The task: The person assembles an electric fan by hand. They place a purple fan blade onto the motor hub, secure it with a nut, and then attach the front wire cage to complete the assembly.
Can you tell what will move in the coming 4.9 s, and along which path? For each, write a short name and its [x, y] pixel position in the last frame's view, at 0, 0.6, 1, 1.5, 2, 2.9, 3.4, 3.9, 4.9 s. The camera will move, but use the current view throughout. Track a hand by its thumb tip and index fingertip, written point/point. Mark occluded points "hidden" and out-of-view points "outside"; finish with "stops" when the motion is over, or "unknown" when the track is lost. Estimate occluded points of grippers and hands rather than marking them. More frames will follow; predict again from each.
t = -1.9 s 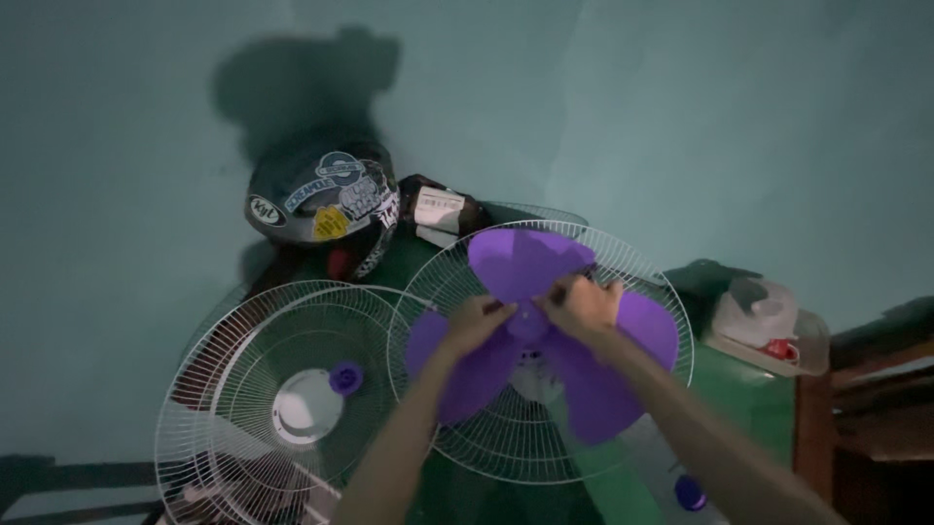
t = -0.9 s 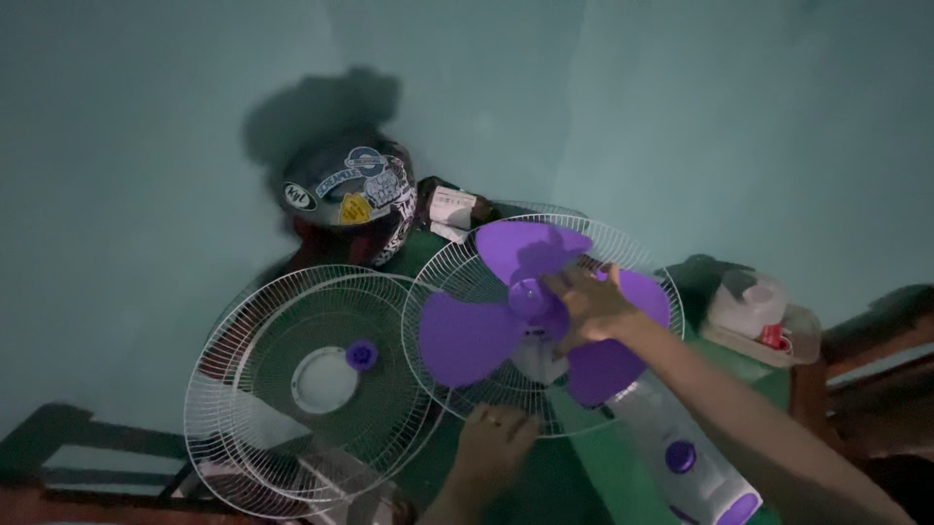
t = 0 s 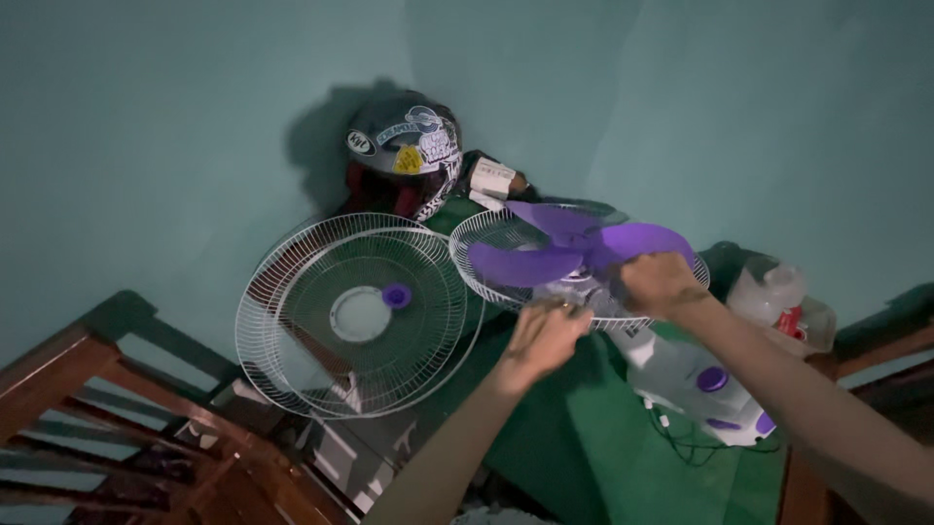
purple three-blade fan propeller: [587, 244] [603, 256] [581, 247] [563, 244] [586, 246] [570, 240] [570, 233] [564, 236] [565, 242]
white fan body with rear wire cage: [579, 293] [570, 305] [567, 297] [562, 292] [574, 294] [567, 296] [567, 287] [562, 285] [558, 289]
left hand: [572, 327]/[580, 321] [602, 281]/[598, 271] [567, 243]/[559, 235] [548, 234]/[531, 228] [580, 258]/[549, 242] [551, 230]/[558, 224] [544, 239]/[531, 211] [513, 301]/[496, 278] [522, 302]/[479, 270]
right hand: [633, 297]/[631, 278] [640, 258]/[632, 259] [643, 283]/[630, 251] [552, 249]/[566, 227] [672, 232]/[662, 235] [637, 294]/[632, 285] [635, 285]/[628, 276] [660, 314]/[644, 288] [645, 360]/[638, 325]

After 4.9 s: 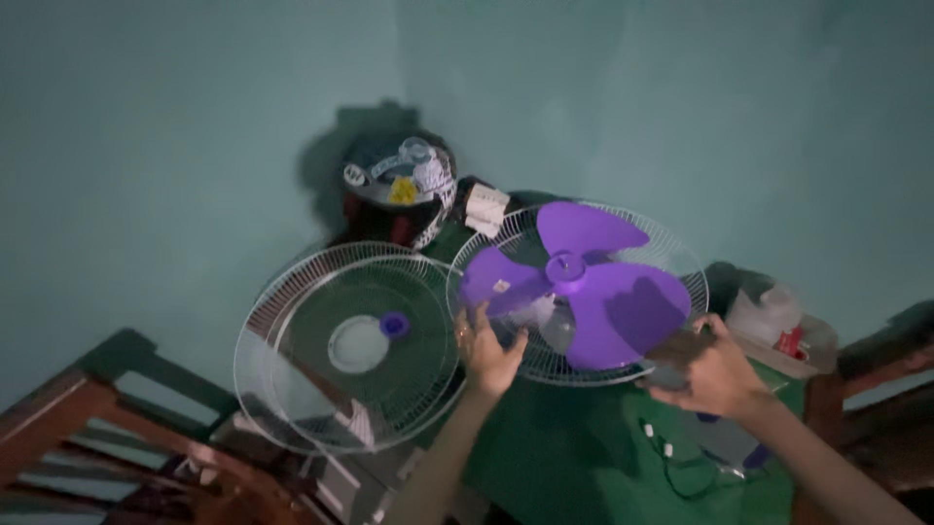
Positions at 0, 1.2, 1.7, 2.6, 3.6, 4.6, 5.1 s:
purple three-blade fan propeller: [566, 271] [562, 265] [561, 269] [545, 266] [532, 253] [532, 253] [557, 280]
purple blade nut: [394, 324] [394, 324] [394, 324] [394, 324] [387, 345] [527, 237] [558, 262]
left hand: [524, 332]/[482, 301] [551, 308]/[535, 267] [560, 304]/[535, 288] [516, 278]/[505, 260] [391, 358]/[385, 337] [506, 267]/[497, 258] [564, 304]/[548, 272]
right hand: [650, 390]/[642, 354] [567, 289]/[587, 244] [561, 282]/[561, 257] [552, 280]/[563, 227] [389, 344]/[380, 321] [511, 252]/[513, 224] [563, 264]/[554, 240]

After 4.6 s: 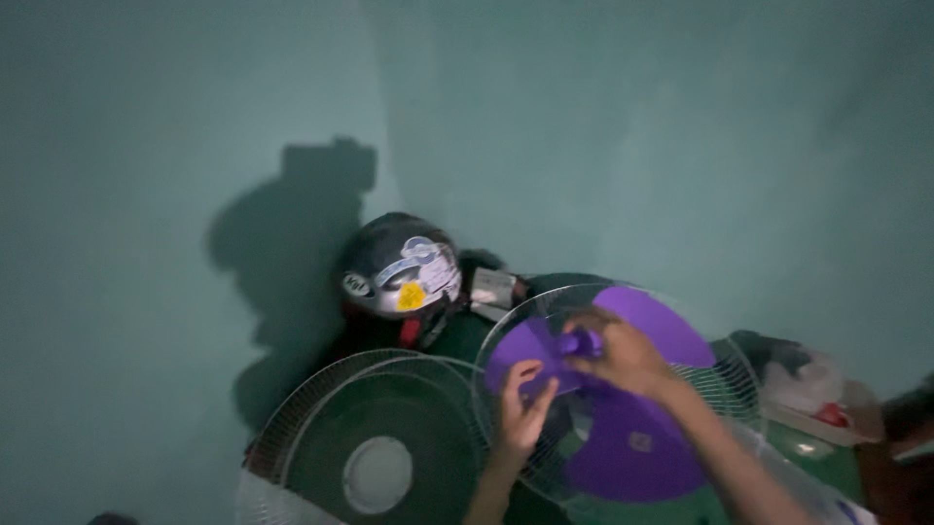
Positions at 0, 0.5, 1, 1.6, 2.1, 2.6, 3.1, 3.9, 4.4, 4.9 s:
purple three-blade fan propeller: [587, 362] [601, 370] [605, 372] [608, 373] [607, 377] stops
purple blade nut: [579, 344] [606, 355] [605, 363] [612, 363] [610, 370] [609, 371] [612, 370] [608, 376] [614, 371] [614, 371]
left hand: [558, 376]/[542, 360] [610, 393]/[586, 357] [620, 389]/[596, 370] [628, 395]/[606, 362] [623, 394]/[591, 362] [629, 393]/[597, 374] [629, 403]/[596, 371] [626, 402]/[596, 373] [632, 400]/[605, 370] [602, 404]/[596, 377]
right hand: [567, 365]/[563, 331] [612, 358]/[597, 333] [610, 376]/[612, 360] [623, 374]/[598, 348] [599, 371]/[642, 373] [610, 380]/[607, 357] [608, 378]/[609, 353] [596, 374]/[622, 358] [615, 381]/[592, 351] [631, 388]/[615, 356]

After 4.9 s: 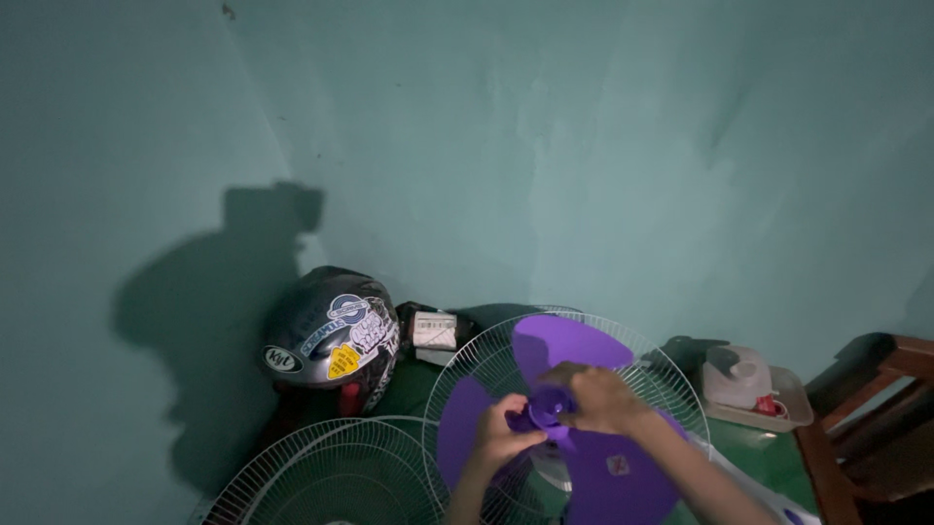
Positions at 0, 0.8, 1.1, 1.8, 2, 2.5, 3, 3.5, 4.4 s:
purple three-blade fan propeller: [549, 416] [543, 419] [538, 421] [534, 426] [529, 425] [535, 425] stops
purple blade nut: [549, 405] [546, 406] [543, 408] [534, 411] [530, 409] [536, 413] [538, 412] stops
left hand: [544, 440]/[536, 410] [553, 437]/[521, 405] [555, 436]/[522, 404] [554, 435]/[514, 410] [549, 433]/[512, 409] [557, 434]/[510, 406] [560, 434]/[521, 416] stops
right hand: [568, 419]/[550, 387] [539, 419]/[551, 394] [540, 420]/[528, 390] [533, 421]/[540, 394] [532, 423]/[527, 389] [554, 422]/[521, 415] [531, 430]/[544, 395] [545, 427]/[510, 399] [548, 418]/[513, 384]

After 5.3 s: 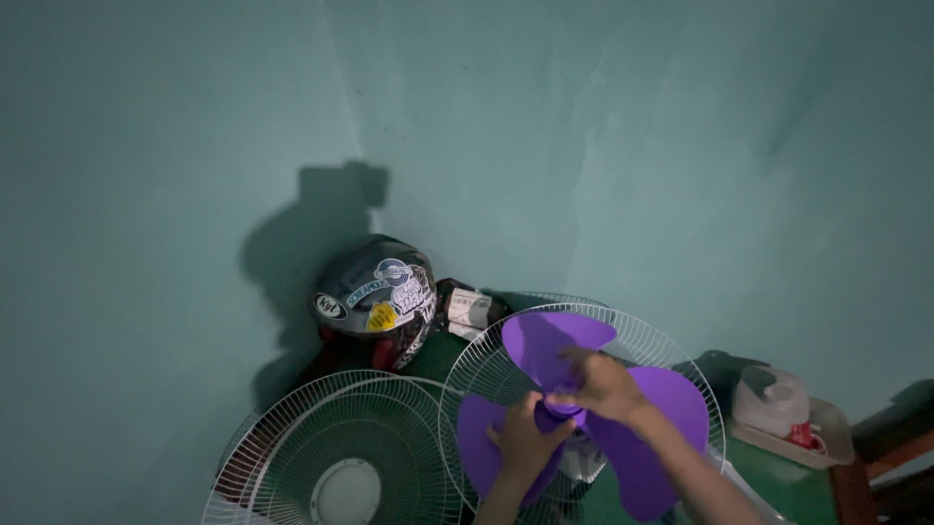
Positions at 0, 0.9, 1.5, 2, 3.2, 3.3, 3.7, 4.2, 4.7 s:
purple three-blade fan propeller: [560, 413] [563, 411] [559, 415] [564, 410] [579, 415] [577, 421] [577, 433] [574, 415] [575, 411]
left hand: [578, 425]/[543, 401] [578, 432]/[545, 388] [579, 431]/[541, 392] [586, 427]/[539, 393] [612, 456]/[580, 426] [595, 433]/[572, 413] [604, 461]/[569, 418] [613, 457]/[555, 418] [615, 465]/[553, 422]
right hand: [550, 402]/[557, 354] [568, 424]/[582, 367] [566, 418]/[566, 386] [566, 420]/[571, 380] [575, 405]/[563, 379] [582, 410]/[564, 389] [575, 419]/[559, 406] [561, 421]/[575, 389] [584, 392]/[562, 364]

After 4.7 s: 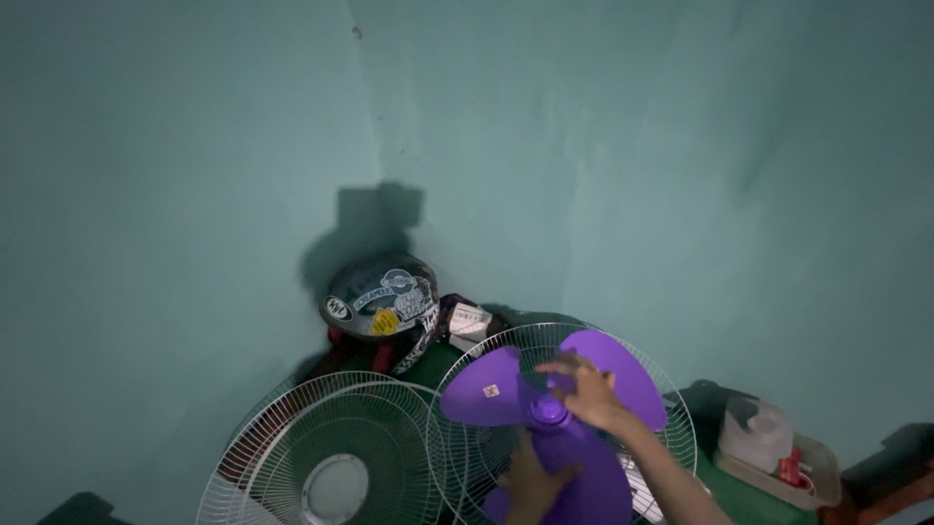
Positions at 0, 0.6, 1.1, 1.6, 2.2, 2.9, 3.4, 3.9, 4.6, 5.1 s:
left hand: [582, 471]/[528, 426] [566, 449]/[522, 412] [579, 422]/[512, 398] [579, 441]/[533, 394] [563, 451]/[527, 393] [560, 450]/[525, 392] [560, 446]/[527, 399] [558, 447]/[523, 398] stops
right hand: [553, 395]/[535, 367] [562, 419]/[531, 394] [530, 409]/[553, 391] [539, 405]/[533, 377] [539, 405]/[536, 365] [548, 398]/[548, 359] [549, 415]/[541, 378] [536, 416]/[534, 394] [538, 411]/[541, 387] [537, 413]/[544, 389]

